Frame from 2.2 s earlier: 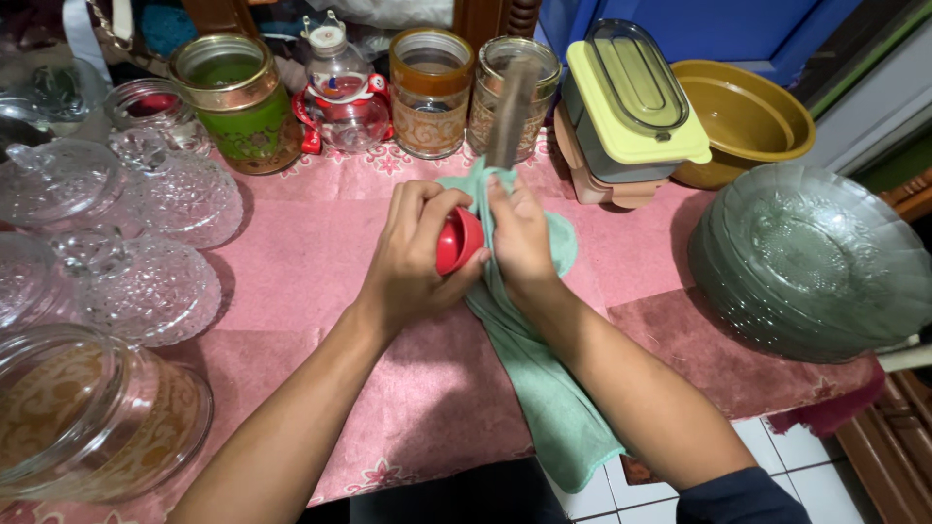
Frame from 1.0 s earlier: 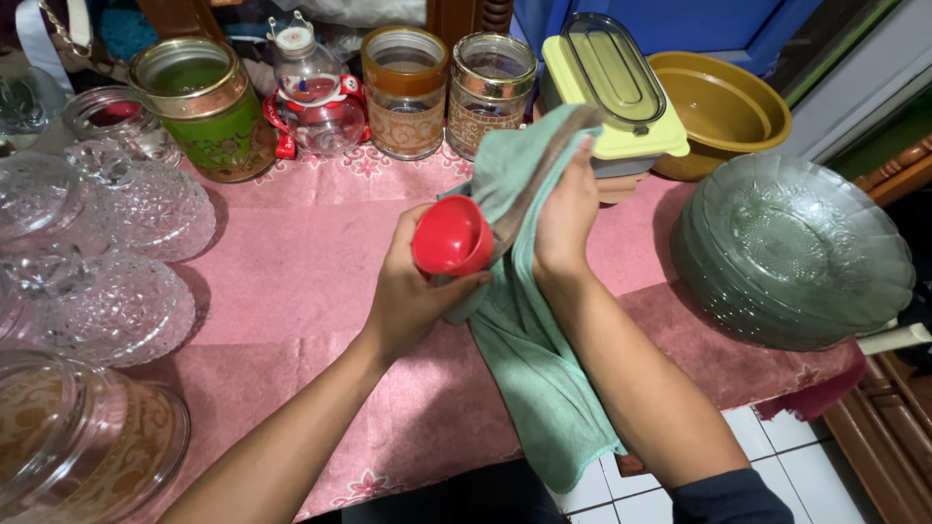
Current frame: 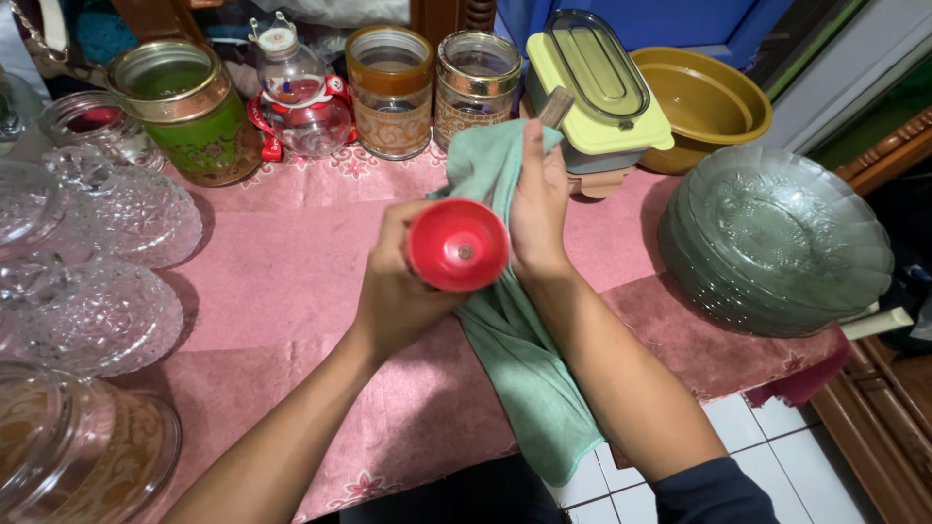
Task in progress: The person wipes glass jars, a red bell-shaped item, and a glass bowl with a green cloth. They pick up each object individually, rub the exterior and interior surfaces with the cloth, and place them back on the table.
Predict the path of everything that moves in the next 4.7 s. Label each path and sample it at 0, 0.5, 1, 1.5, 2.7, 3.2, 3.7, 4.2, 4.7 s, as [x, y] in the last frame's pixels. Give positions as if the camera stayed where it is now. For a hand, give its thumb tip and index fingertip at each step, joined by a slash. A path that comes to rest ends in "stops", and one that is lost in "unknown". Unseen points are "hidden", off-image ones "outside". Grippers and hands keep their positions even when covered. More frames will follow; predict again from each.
red ladle with wooden handle: [473, 226] [451, 227] [356, 190] [262, 171] [229, 308] [246, 243] stops
large light green cloth: [510, 313] [510, 308] [502, 340] [516, 396] [587, 282] stops
small teal cloth: hidden hidden hidden [448, 211] [421, 216] [443, 196] [448, 197] [446, 210] [455, 195]
left hand: [483, 277]/[440, 208] [431, 245]/[411, 185] [277, 174]/[291, 145] [254, 146]/[229, 138] [303, 228]/[252, 194] outside outside outside unknown
right hand: [543, 125]/[511, 136] [551, 125]/[528, 122] [476, 156]/[483, 187] [416, 297]/[413, 247] [417, 238]/[413, 203] [449, 154]/[448, 154] [433, 177]/[444, 173] [436, 177]/[440, 182] [444, 168]/[451, 167]

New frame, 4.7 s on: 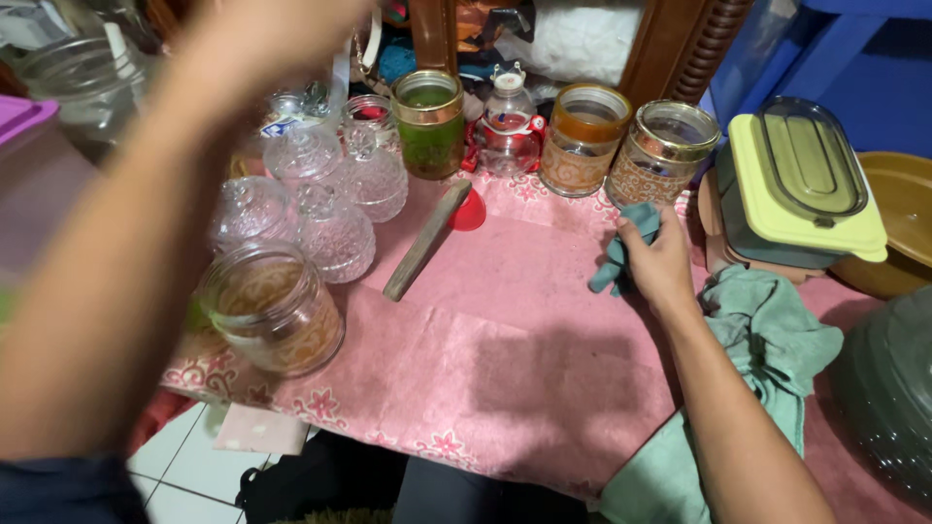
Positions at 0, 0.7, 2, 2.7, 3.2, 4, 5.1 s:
dark ladle with wooden handle: hidden [562, 234] [551, 226] [589, 247] [555, 230] [537, 219] [548, 243]
small teal cloth: [623, 247] [644, 232] [618, 209] [636, 257] [597, 225] [615, 236] [589, 196]
right hand: [623, 220]/[629, 221] [691, 224]/[665, 197] [587, 253]/[578, 222] [657, 225]/[634, 220] [588, 254]/[579, 215] [611, 234]/[602, 212] [578, 241]/[587, 193]

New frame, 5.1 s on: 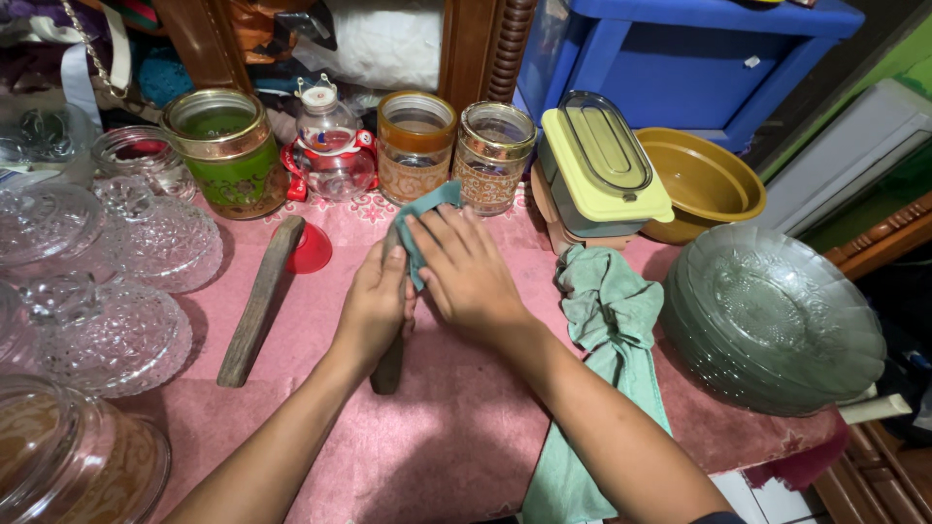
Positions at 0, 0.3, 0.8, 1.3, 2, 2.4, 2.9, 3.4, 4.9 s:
dark ladle with wooden handle: [398, 277] [465, 284] [440, 264] [390, 234] [363, 217] [430, 256] [452, 233] [437, 234] [479, 268]
small teal cloth: [424, 221] [476, 250] [473, 234] [432, 241] [392, 260] [446, 265] [450, 265] [435, 256] [490, 234]
left hand: [401, 251]/[416, 241] [453, 296]/[455, 249] [431, 279]/[411, 242] [394, 258]/[399, 216] [358, 239]/[352, 200] [426, 276]/[411, 220] [454, 308]/[442, 235] [413, 259]/[390, 214] [469, 294]/[462, 234]
right hand: [426, 270]/[420, 220] [488, 241]/[469, 244] [472, 237]/[456, 228] [433, 274]/[431, 230] [398, 297]/[391, 263] [452, 246]/[426, 245] [459, 240]/[444, 232] [446, 255]/[429, 233] [501, 206]/[496, 208]

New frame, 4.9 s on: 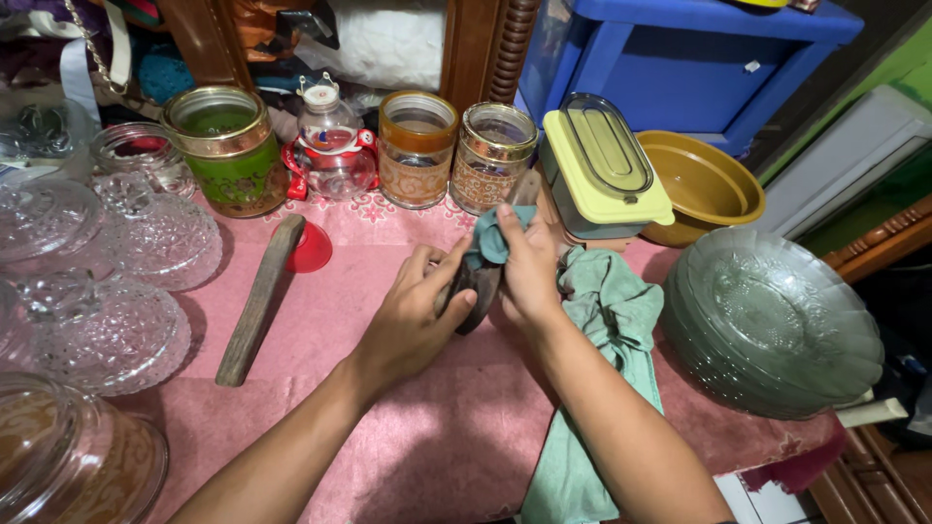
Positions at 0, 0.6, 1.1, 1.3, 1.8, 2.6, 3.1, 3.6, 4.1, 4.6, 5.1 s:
dark ladle with wooden handle: [482, 269] [453, 278] [391, 222] [397, 231] [427, 251] [437, 259] [433, 256] [411, 231] [481, 291] [466, 274] [496, 308]
large light green cloth: [612, 361] [612, 361] [612, 361] [612, 361] [612, 416] [610, 414] [525, 375] [504, 333] [527, 301] [520, 308] [521, 293]
small teal cloth: [495, 236] [502, 245] [464, 256] [465, 281] stops
left hand: [472, 296]/[465, 236] [435, 313]/[446, 261] [375, 239]/[361, 194] [364, 232]/[366, 204] [399, 250]/[402, 222] [408, 257]/[409, 230] [396, 255]/[409, 227] [384, 251]/[385, 217] [465, 303]/[470, 260] [458, 299]/[456, 254] [473, 314]/[483, 281]
right hand: [504, 208]/[499, 210] [517, 207]/[508, 218] [449, 266]/[463, 225] [483, 268]/[498, 257] [590, 349]/[627, 341] [620, 353]/[639, 346] [561, 236]/[549, 234] [430, 255]/[439, 256] [528, 213]/[509, 211] [485, 231]/[485, 218] [574, 202]/[549, 197]

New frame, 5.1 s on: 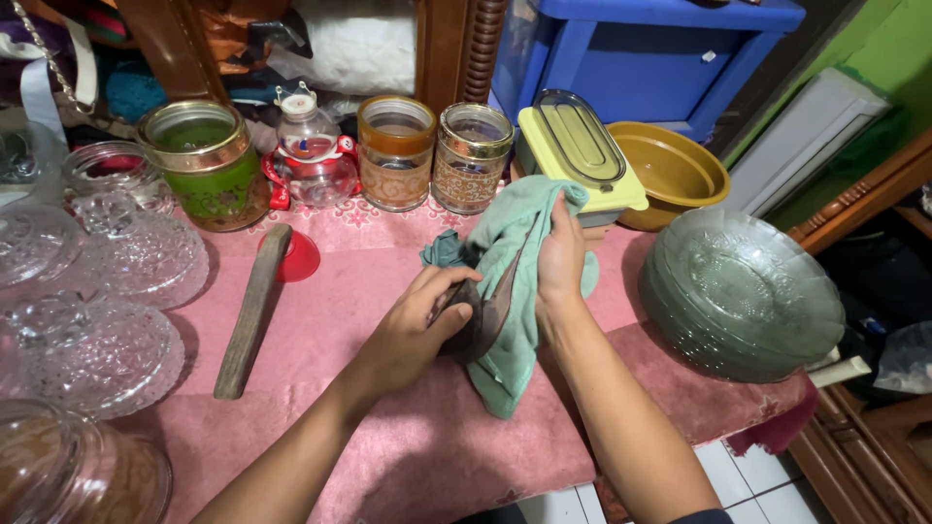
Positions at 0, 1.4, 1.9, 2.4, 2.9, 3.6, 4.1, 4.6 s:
dark ladle with wooden handle: [489, 303] [484, 297] [396, 224] [423, 220] [394, 254] [407, 255] [457, 266] [396, 248]
large light green cloth: [517, 284] [512, 292] [490, 297] [497, 292] [490, 296] [494, 301] [475, 314] [468, 303]
left hand: [469, 309]/[475, 277] [468, 307]/[465, 268] [365, 249]/[356, 210] [382, 245]/[384, 204] [415, 270]/[415, 235] [418, 276]/[421, 240] [436, 287]/[407, 220] [402, 257]/[390, 220]
right hand: [556, 195]/[531, 192] [538, 203]/[511, 201] [413, 287]/[407, 267] [420, 280]/[428, 244] [426, 285]/[407, 261] [431, 285]/[414, 262] [448, 262]/[441, 256] [472, 255]/[474, 258]

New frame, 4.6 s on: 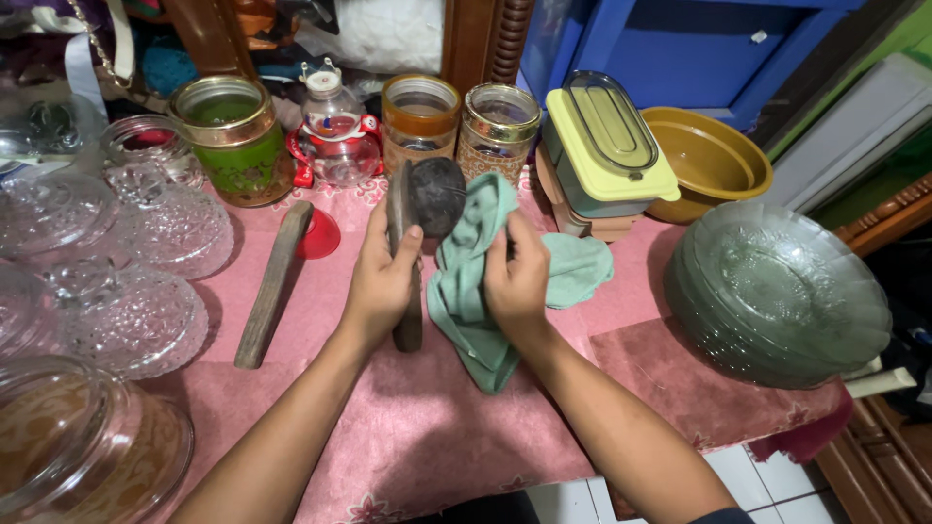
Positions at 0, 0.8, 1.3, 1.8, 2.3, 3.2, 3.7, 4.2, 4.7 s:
dark ladle with wooden handle: [415, 226] [414, 247] [366, 227] [368, 239] [360, 246] [342, 254] stops
large light green cloth: [484, 284] [493, 286] [630, 259] [593, 307] [620, 312] stops
small teal cloth: [468, 243] [468, 243] [468, 243] [468, 243] [435, 244] [442, 253] [434, 246] stops
clear glass bowl with blue label: [44, 134] [44, 134] [44, 134] [44, 134] [44, 134] [44, 134] [44, 134] outside outside
left hand: [419, 233]/[409, 196] [425, 250]/[417, 204] [373, 239]/[348, 206] [346, 254]/[341, 225] [357, 252]/[327, 208] [45, 49]/[34, 35] outside outside outside
right hand: [489, 235]/[491, 238] [464, 243]/[458, 219] [780, 170]/[789, 146] [555, 265]/[575, 254] [435, 254]/[440, 237] stops

